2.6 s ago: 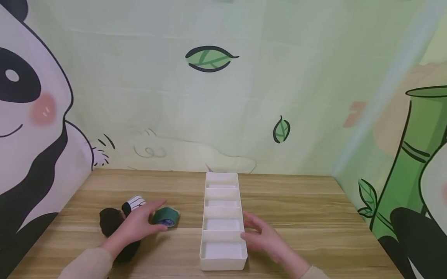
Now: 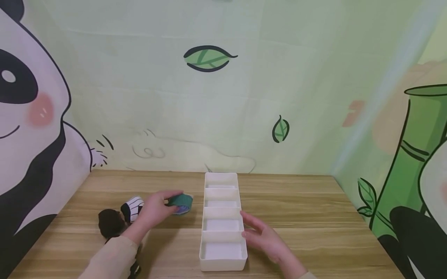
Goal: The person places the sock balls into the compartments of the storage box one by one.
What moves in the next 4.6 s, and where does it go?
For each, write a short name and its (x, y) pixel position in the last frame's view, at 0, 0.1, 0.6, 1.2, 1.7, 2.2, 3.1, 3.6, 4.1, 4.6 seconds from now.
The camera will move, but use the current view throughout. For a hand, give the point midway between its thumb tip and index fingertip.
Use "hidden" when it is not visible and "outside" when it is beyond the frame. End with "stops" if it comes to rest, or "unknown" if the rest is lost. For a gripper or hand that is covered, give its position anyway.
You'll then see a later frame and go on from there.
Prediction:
green sock ball: (180, 204) (183, 202) (191, 193) (203, 181) (213, 175) (217, 177) (218, 180) (218, 184) stops
left hand: (182, 194) (184, 193) (192, 185) (203, 174) (212, 169) (215, 171) (217, 173) (219, 175) (221, 174) (216, 175)

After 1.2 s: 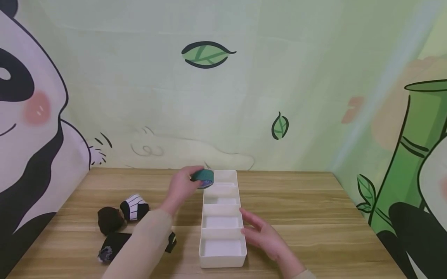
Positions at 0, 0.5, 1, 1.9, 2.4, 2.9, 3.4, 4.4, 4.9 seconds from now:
green sock ball: (203, 179) (212, 173) (216, 174) (217, 177) (217, 182) stops
left hand: (203, 172) (211, 167) (214, 168) (217, 171) (219, 172) (220, 171) (216, 173) (193, 187) (176, 191)

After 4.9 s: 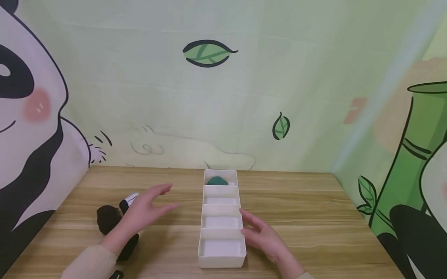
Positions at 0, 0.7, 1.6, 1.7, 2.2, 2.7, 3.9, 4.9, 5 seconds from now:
black sock ball: (126, 248) (126, 248) (126, 248) (126, 248) (126, 248) (121, 245) (136, 238) (160, 229) (163, 228)
left hand: (176, 190) (147, 196) (130, 218) (130, 221) (130, 233) (130, 237) (143, 230) (165, 222) (167, 221)

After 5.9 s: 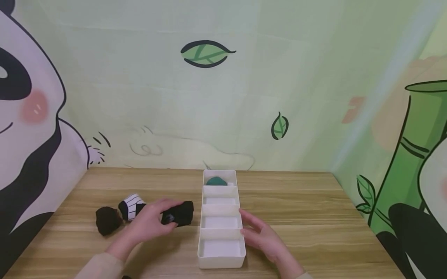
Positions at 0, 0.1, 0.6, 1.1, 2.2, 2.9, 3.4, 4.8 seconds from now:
black sock ball: (177, 214) (179, 213) (191, 201) (204, 193) (219, 187) (219, 193) (220, 194) (216, 198)
left hand: (182, 207) (183, 205) (193, 196) (205, 188) (219, 183) (220, 187) (220, 189) (205, 183)

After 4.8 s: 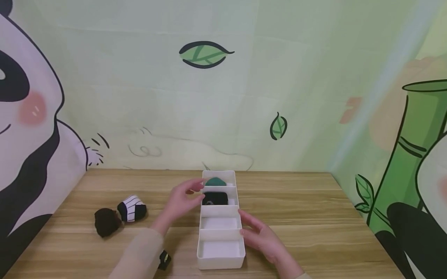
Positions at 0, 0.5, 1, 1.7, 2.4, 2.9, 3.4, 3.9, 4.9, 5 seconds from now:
left hand: (204, 184) (189, 182) (163, 187) (133, 188) (119, 199) (115, 205) (114, 208) (118, 210) stops

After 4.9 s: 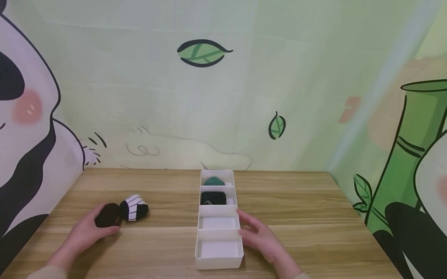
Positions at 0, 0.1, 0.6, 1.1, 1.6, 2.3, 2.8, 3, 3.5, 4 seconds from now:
dark brown sock ball: (108, 216) (108, 215) (106, 214) (99, 211) (103, 206) (124, 202) (145, 205) (152, 206) (169, 206) (188, 206)
left hand: (119, 209) (119, 209) (113, 209) (105, 204) (109, 201) (129, 199) (147, 201) (154, 203) (169, 202) (187, 201)

